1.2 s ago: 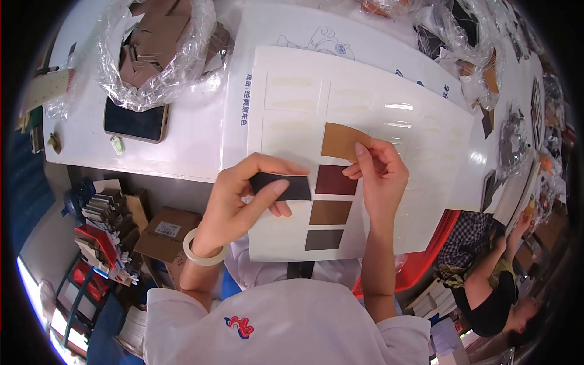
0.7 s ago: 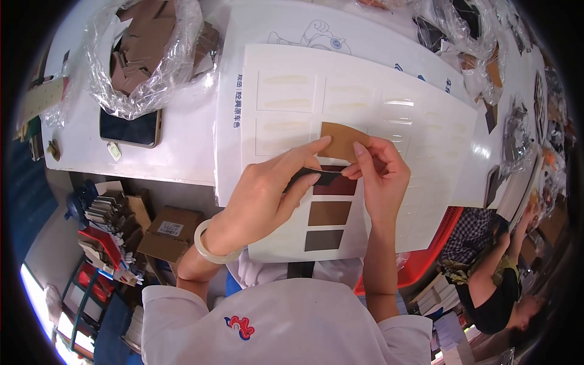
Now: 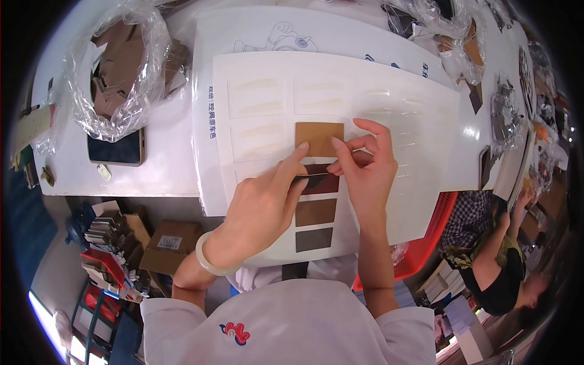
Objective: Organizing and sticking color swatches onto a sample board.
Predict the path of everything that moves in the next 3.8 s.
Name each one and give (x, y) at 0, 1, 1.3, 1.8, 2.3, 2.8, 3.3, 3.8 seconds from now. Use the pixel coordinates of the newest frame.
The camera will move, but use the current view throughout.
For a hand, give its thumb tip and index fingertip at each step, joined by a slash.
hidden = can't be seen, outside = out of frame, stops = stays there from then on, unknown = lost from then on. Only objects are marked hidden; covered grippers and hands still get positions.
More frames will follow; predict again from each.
black color swatch: (308, 180) (290, 148) (279, 101) (278, 98) (274, 102) (266, 102) (260, 100) (260, 100)
left hand: (299, 183)/(302, 162) (267, 151)/(257, 115) (207, 141)/(190, 113) (244, 137)/(241, 114) (253, 140)/(245, 122) (249, 120)/(238, 103) outside outside
right hand: (338, 142)/(357, 123) (304, 143)/(308, 138) (290, 101)/(296, 100) (290, 96)/(294, 95) (285, 102)/(302, 85) (304, 78)/(315, 70) outside outside

